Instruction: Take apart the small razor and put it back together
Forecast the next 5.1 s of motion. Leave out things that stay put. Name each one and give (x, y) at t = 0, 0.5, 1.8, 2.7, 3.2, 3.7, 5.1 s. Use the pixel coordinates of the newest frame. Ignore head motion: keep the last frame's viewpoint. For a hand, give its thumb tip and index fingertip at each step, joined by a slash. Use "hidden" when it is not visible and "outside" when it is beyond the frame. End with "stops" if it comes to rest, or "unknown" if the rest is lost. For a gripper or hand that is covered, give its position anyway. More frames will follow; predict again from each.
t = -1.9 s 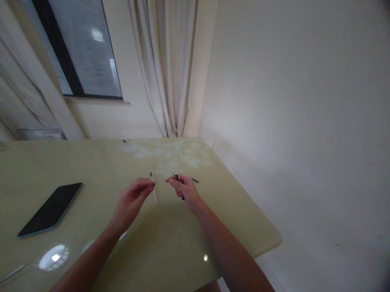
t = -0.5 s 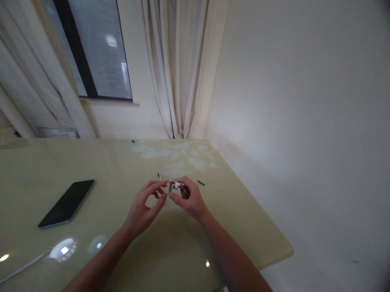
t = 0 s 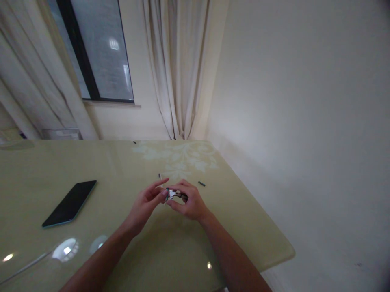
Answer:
razor blade cartridge: (166, 195) (166, 196) (168, 191) (165, 191) (168, 195) (166, 195) (164, 188)
left hand: (166, 191)/(169, 180) (166, 191)/(170, 183) (170, 197)/(170, 183) (167, 194)/(169, 184) (168, 196)/(171, 187) (166, 195)/(170, 190) (167, 196)/(164, 183)
right hand: (166, 204)/(166, 189) (167, 203)/(167, 191) (167, 197)/(171, 187) (163, 201)/(165, 188) (162, 205)/(167, 190) (163, 204)/(168, 191) (170, 195)/(168, 189)

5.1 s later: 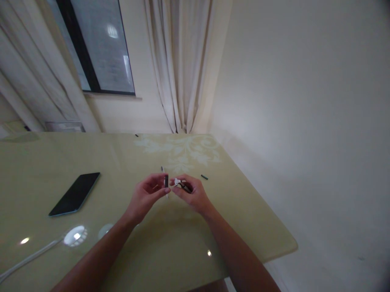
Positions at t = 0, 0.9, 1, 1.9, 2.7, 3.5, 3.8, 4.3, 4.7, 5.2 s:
black and silver razor handle: (185, 186) (181, 188) (182, 189) (181, 191) (181, 189) (200, 171) (217, 171) (214, 172) (216, 174) (218, 177)
razor blade cartridge: (166, 181) (167, 187) (167, 187) (167, 188) (169, 185) (190, 166) (211, 166) stops
white toothbrush with dark bristles: (163, 173) (163, 173) (163, 173) (163, 173) (163, 173) (163, 173) (168, 183) (170, 181) (224, 166) (235, 166)
left hand: (169, 189)/(167, 177) (170, 194)/(168, 182) (170, 194)/(168, 182) (170, 194)/(167, 186) (172, 192)/(171, 180) (165, 181)/(166, 182) (165, 189)/(161, 193) (161, 188)/(157, 197) (200, 177)/(196, 185) (201, 180)/(199, 177)
right hand: (173, 188)/(171, 182) (174, 188)/(169, 192) (174, 188)/(169, 191) (170, 190)/(167, 194) (171, 189)/(168, 192) (193, 168)/(190, 173) (215, 169)/(213, 172) (212, 170)/(212, 173) (204, 161)/(198, 169) (221, 158)/(211, 164)

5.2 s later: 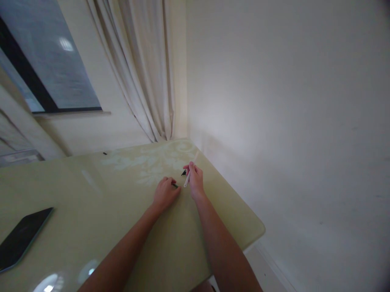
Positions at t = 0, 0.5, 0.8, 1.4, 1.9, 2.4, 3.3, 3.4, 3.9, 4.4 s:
razor blade cartridge: (175, 186) (144, 198) (148, 198) (154, 200) (143, 194) (138, 192) stops
white toothbrush with dark bristles: (191, 169) (149, 188) (149, 187) (155, 186) (152, 188) (143, 194) (144, 195) (144, 193) (141, 199) (148, 192)
left hand: (178, 186)/(176, 184) (148, 202)/(143, 192) (152, 201)/(147, 192) (154, 203)/(152, 188) (145, 198)/(145, 187) (141, 196)/(140, 184) (139, 195)/(142, 185) (139, 195)/(142, 186) stops
right hand: (191, 161)/(184, 169) (145, 195)/(148, 201) (148, 195)/(151, 200) (150, 194)/(155, 197) (159, 181)/(162, 193) (151, 189)/(147, 192) (152, 191)/(149, 192) (152, 190)/(151, 190) (149, 193)/(148, 194) (154, 188)/(154, 188)

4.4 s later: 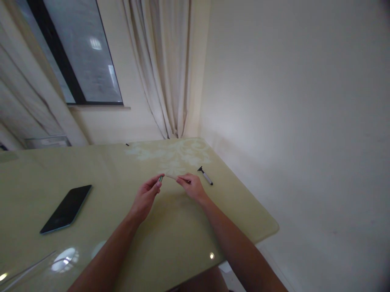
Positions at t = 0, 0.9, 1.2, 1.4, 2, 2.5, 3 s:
white toothbrush with dark bristles: (176, 179) (173, 183) (174, 181) (173, 180) (169, 185) (173, 181) (172, 183)
right hand: (175, 179)/(174, 179) (171, 181)/(167, 183) (171, 182)/(168, 183) (171, 181)/(170, 183) (168, 184)/(166, 188) (169, 182)/(169, 186) (169, 185)/(169, 189)

